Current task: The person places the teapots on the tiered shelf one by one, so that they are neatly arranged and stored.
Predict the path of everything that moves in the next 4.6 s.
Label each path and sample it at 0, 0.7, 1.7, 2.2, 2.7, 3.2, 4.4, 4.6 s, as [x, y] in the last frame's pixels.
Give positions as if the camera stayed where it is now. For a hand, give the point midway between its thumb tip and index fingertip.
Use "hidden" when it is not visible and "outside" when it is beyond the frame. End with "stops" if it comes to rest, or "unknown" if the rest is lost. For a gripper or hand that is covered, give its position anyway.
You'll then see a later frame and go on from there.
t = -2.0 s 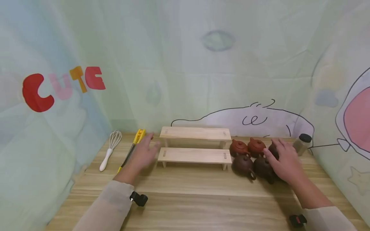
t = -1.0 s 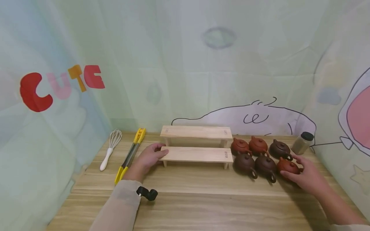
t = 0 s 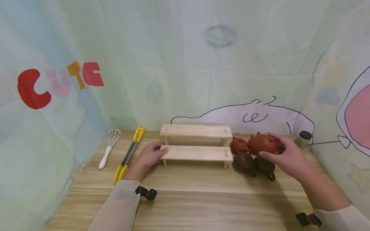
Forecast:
red clay teapot: [262, 144] [198, 129] [178, 126] stops
right hand: [255, 142] [189, 128] [173, 124] [198, 140] [227, 149] [252, 151] [256, 161] [257, 159]

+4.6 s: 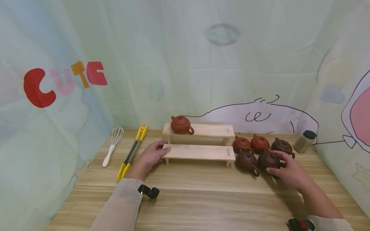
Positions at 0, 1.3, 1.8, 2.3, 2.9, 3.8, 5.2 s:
dark brown clay teapot: [268, 162] [209, 132] [202, 125] stops
right hand: [259, 159] [201, 129] [194, 121] [194, 121] [210, 137] [239, 148] [238, 156]

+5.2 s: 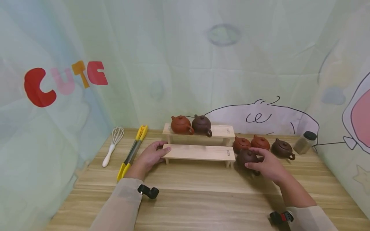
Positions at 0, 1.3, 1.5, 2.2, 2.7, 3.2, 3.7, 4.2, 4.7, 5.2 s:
dark brown clay teapot: [247, 160] [224, 126] stops
right hand: [238, 156] [217, 123] [217, 122] [229, 131] [257, 148] [280, 151] [277, 145] [274, 144] [276, 144] [273, 147]

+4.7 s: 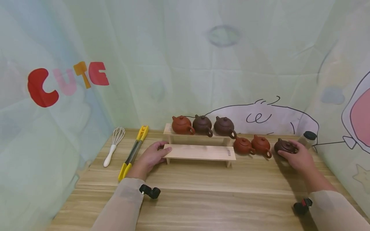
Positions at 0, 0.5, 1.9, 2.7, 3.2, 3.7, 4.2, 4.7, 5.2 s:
flat dark brown clay teapot: [284, 148] [283, 149] [193, 154] [182, 148] stops
right hand: [276, 144] [273, 146] [184, 153] [173, 145] [193, 148] [224, 147] [251, 138] [256, 138] [252, 139]

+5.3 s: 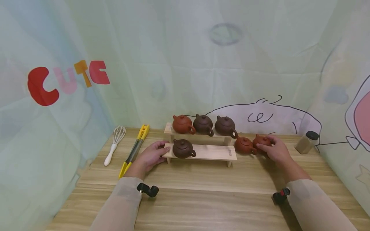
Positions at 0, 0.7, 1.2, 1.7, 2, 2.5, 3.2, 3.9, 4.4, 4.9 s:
red clay teapot: [262, 144] [268, 145] [259, 153] [236, 159] [220, 158] [206, 150] stops
right hand: [253, 139] [259, 139] [250, 147] [227, 154] [212, 153] [198, 145] [197, 143] [240, 127] [246, 132] [240, 140]

